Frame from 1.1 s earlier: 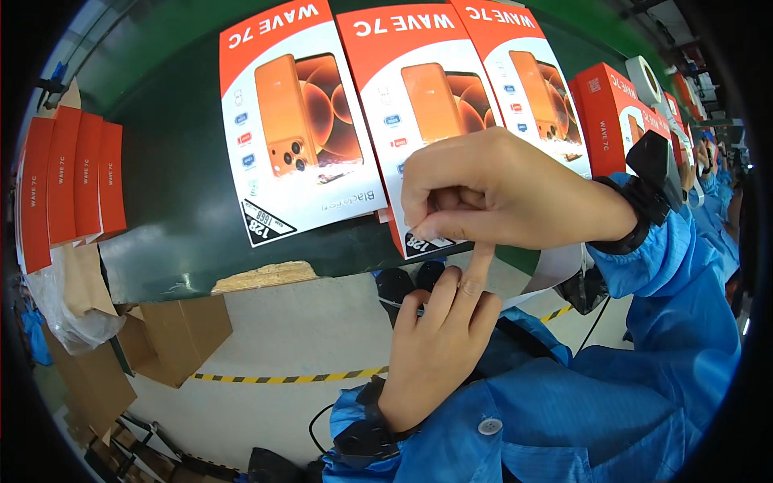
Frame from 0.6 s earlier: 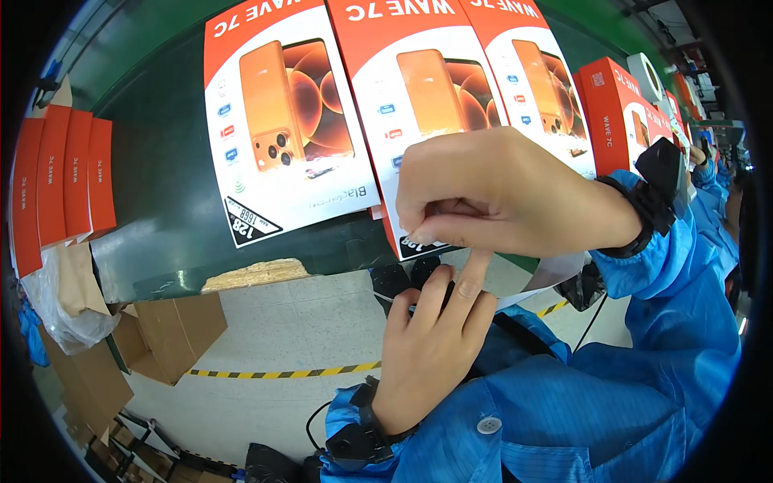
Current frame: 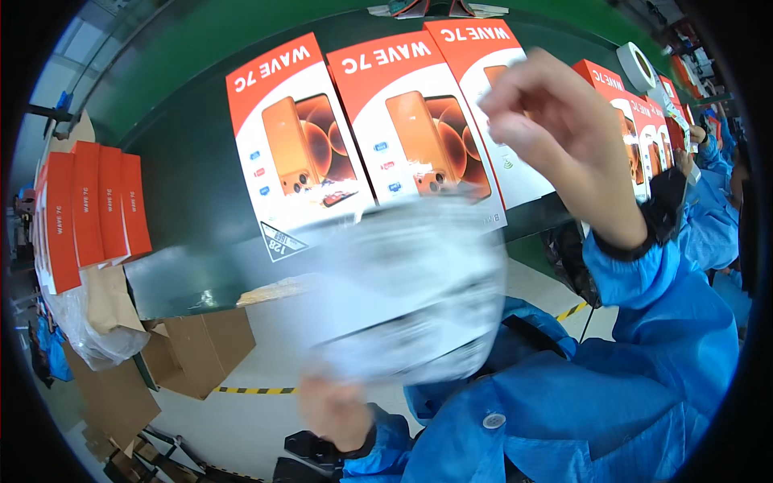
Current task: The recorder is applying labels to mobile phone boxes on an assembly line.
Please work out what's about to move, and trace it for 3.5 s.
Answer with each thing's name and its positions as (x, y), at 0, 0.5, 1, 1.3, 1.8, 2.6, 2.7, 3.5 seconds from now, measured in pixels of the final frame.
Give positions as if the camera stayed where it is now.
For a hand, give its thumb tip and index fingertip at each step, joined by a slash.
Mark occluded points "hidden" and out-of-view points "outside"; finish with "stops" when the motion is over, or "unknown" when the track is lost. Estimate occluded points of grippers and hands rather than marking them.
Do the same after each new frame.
white sheet of triangular labels: (393, 292) (307, 302) (304, 300) (333, 338) (561, 291) (553, 262) (553, 262) (550, 269)
black triangular 128 label: hidden (407, 305) (424, 287) (424, 295) (650, 155) (492, 207) stops
left hand: (352, 377)/(341, 372) (362, 357)/(340, 321) (396, 340)/(374, 319) (402, 336)/(384, 313) (468, 357)/(474, 340) (517, 266)/(519, 261) (516, 266)/(519, 261) (516, 269)/(517, 268)
right hand: (498, 133)/(483, 111) (443, 316)/(431, 275) (451, 337)/(447, 326) (449, 327)/(444, 310) (664, 142)/(649, 125) (506, 197)/(505, 186) (505, 197)/(505, 186) (492, 174)/(495, 131)

